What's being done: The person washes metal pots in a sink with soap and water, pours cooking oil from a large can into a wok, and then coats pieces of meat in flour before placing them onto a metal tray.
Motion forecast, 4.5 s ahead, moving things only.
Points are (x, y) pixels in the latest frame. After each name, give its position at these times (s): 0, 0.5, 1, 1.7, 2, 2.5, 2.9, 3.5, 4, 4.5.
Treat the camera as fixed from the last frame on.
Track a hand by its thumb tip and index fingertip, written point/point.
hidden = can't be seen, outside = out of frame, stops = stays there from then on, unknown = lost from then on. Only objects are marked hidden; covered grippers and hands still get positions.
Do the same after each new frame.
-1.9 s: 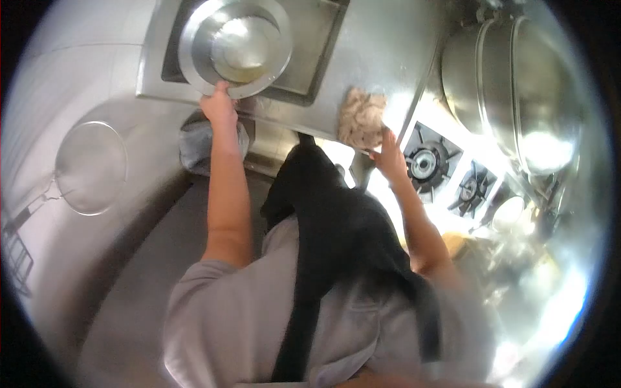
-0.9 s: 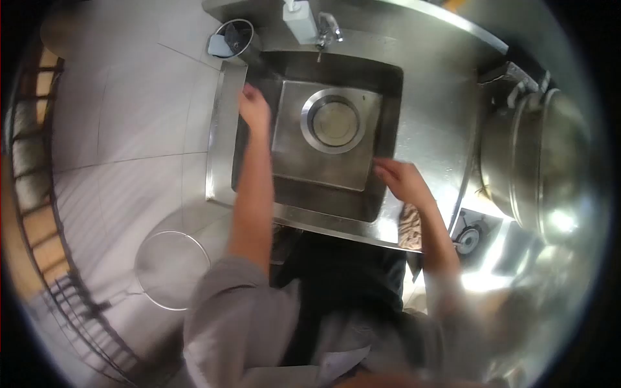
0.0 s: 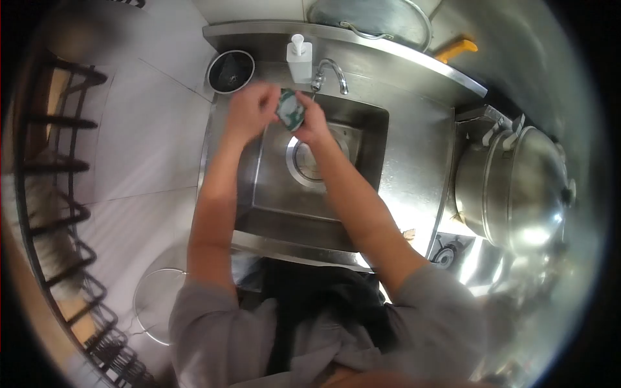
stainless steel pot with wide rim: (312, 158) (312, 158) (316, 159) (318, 157) (317, 146) (314, 151) (322, 155) (320, 167) (322, 164) (324, 160)
blue and green sponge: (289, 110) (302, 79) (326, 160) (309, 181) (317, 172) (328, 158) (337, 148) (306, 181) hidden hidden
left hand: (280, 93)/(276, 100) (308, 31)/(295, 39) (294, 147)/(281, 151) (297, 158)/(290, 163) (295, 150)/(281, 143) (291, 157)/(280, 153) (305, 136)/(302, 127) (300, 157)/(293, 155) (303, 153)/(297, 147) (304, 151)/(297, 142)
right hand: (303, 90)/(285, 92) (322, 66)/(302, 62) (328, 147)/(327, 153) (301, 186)/(299, 173) (310, 175)/(310, 165) (300, 179)/(300, 168) (338, 159)/(331, 153) (309, 181)/(308, 177) (313, 160)/(315, 158) (328, 162)/(329, 162)

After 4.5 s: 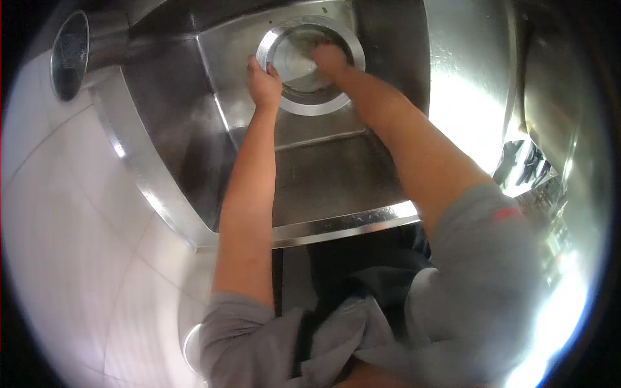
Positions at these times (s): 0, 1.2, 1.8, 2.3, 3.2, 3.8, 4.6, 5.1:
stainless steel pot with wide rim: (310, 65) (319, 81) (319, 81) (304, 64) (307, 68) (294, 53) (309, 102) (272, 95)
blue and green sponge: hidden (304, 24) outside (319, 89) (305, 85) (294, 82) (314, 82) (328, 82)
left hand: (270, 64)/(254, 56) (262, 1)/outside outside (276, 83)/(276, 91) (266, 60)/(252, 55) (252, 55)/(243, 53) (264, 91)/(250, 116) (222, 133)/(234, 119)
right hand: (315, 62)/(317, 60) (321, 10)/(296, 8) outside/(315, 1) (303, 76)/(307, 73) (314, 39)/(298, 37) (297, 94)/(288, 72) (285, 28)/(297, 34) (325, 95)/(311, 86)

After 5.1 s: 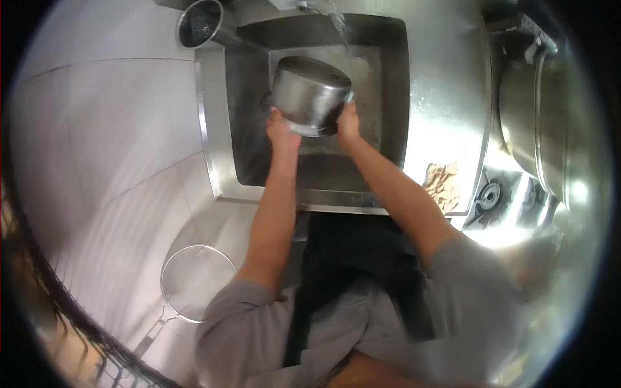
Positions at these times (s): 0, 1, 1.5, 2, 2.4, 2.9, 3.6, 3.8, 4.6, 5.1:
stainless steel pot with wide rim: (310, 95) (306, 97) (344, 78) (353, 80) (343, 84) (352, 80) (328, 54) (343, 58) (349, 91) (393, 66)
blue and green sponge: (348, 98) (202, 20) (188, 29) stops
left hand: (274, 108)/(283, 105) (289, 86)/(282, 99) (352, 43)/(350, 33) (339, 35)/(338, 54) (347, 32)/(334, 34) (317, 49)/(329, 64) (312, 53)/(291, 71) (371, 58)/(335, 46) (315, 67)/(315, 55) (360, 45)/(351, 39)
right hand: (343, 102)/(337, 99) (205, 18)/(215, 20) (344, 48)/(348, 51) (388, 74)/(384, 81) (348, 59)/(355, 66) (398, 69)/(394, 80) (355, 49)/(347, 51) (354, 62)/(348, 63) (374, 57)/(376, 41) (433, 83)/(448, 48)

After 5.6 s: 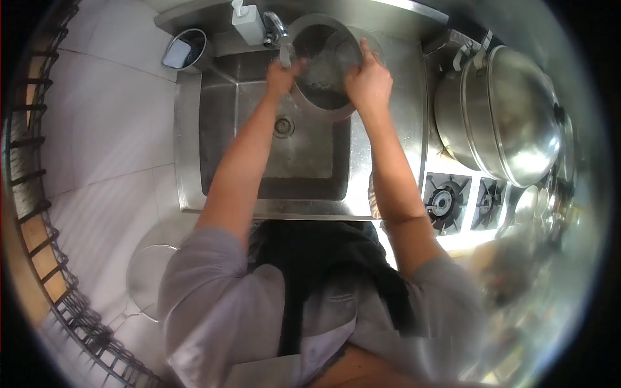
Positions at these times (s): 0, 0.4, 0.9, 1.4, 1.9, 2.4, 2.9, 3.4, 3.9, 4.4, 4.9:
stainless steel pot with wide rim: (328, 66) (302, 84) (281, 97) (283, 112) (297, 131) (297, 112) (291, 106) (284, 117) (293, 102) (298, 136) (316, 137)
left hand: (305, 62)/(293, 58) (266, 92)/(263, 89) (253, 101)/(250, 96) (253, 101)/(254, 99) (305, 61)/(307, 62) (264, 109)/(253, 103) (271, 126)/(268, 123) (265, 137)/(258, 134) (261, 107)/(257, 107) (283, 42)/(264, 43) (270, 60)/(260, 63)
right hand: (356, 70)/(361, 44) (302, 112)/(308, 93) (279, 109)/(280, 103) (283, 139)/(288, 132) (290, 109)/(302, 107) (307, 139)/(307, 140) (310, 137)/(308, 129) (277, 118)/(275, 116) (295, 142)/(302, 135) (331, 116)/(338, 126) (354, 126)/(353, 133)

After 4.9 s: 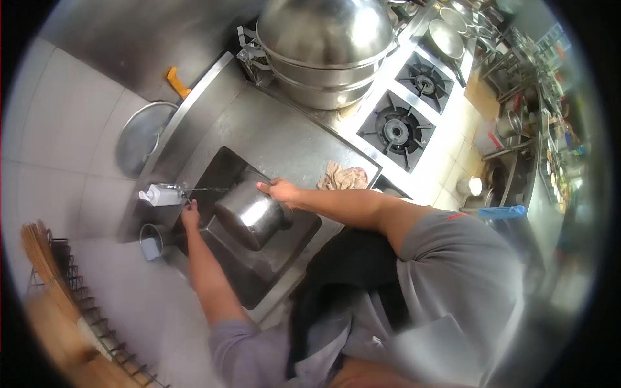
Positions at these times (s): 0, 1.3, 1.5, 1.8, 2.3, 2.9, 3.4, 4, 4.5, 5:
stainless steel pot with wide rim: (252, 213) (255, 201) (244, 216) (229, 245) (236, 262) (237, 258) (228, 250) (202, 252) (237, 240) (236, 224)
beige cleaning cloth: (343, 178) (343, 178) (343, 178) (331, 177) (256, 182) (278, 155) (249, 173) (208, 215) (236, 231) (242, 243)
left hand: (194, 201)/(192, 208) (244, 226)/(242, 231) (234, 241)/(228, 242) (225, 272)/(215, 270) (238, 290)/(228, 289) (240, 282)/(227, 282) (231, 274)/(223, 272) (208, 268)/(211, 273) (222, 260)/(224, 259) (220, 240)/(223, 241)
right hand: (258, 184)/(272, 184) (292, 224)/(277, 214) (331, 201)/(314, 187) (320, 192)/(311, 188) (235, 178)/(240, 179) (277, 171)/(265, 162) (241, 174)/(241, 172) (204, 215)/(203, 209) (252, 238)/(241, 239) (233, 245)/(229, 239)

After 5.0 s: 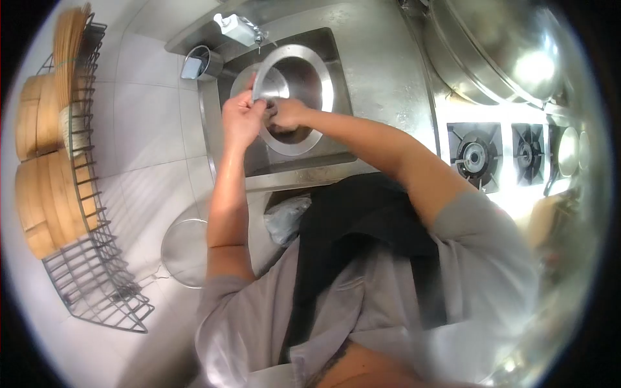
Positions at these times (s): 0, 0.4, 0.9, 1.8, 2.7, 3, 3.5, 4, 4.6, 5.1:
stainless steel pot with wide rim: (287, 99) (287, 92) (276, 109) (318, 49) outside (298, 2) (523, 154) (550, 276) (519, 300) (552, 265)
beige cleaning cloth: (278, 118) (278, 80) (324, 141) hidden (380, 57) (380, 57) (380, 57) (380, 57) hidden hidden
left hand: (260, 102)/(262, 104) (259, 106)/(257, 112) (265, 126)/(269, 124) (249, 66)/(265, 70) (260, 49)/(264, 50) (243, 63)/(239, 60) (366, 129)/(363, 114) (503, 220)/(505, 217) (519, 247)/(519, 246) (542, 247)/(540, 245)
right hand: (268, 115)/(268, 107) (272, 90)/(271, 75) (314, 148)/(312, 143) (369, 62)/(362, 23) (325, 14)/outside (333, 33)/outside (523, 159)/(553, 135) (536, 295)/(540, 294) (513, 307)/(526, 299) (548, 274)/(557, 268)

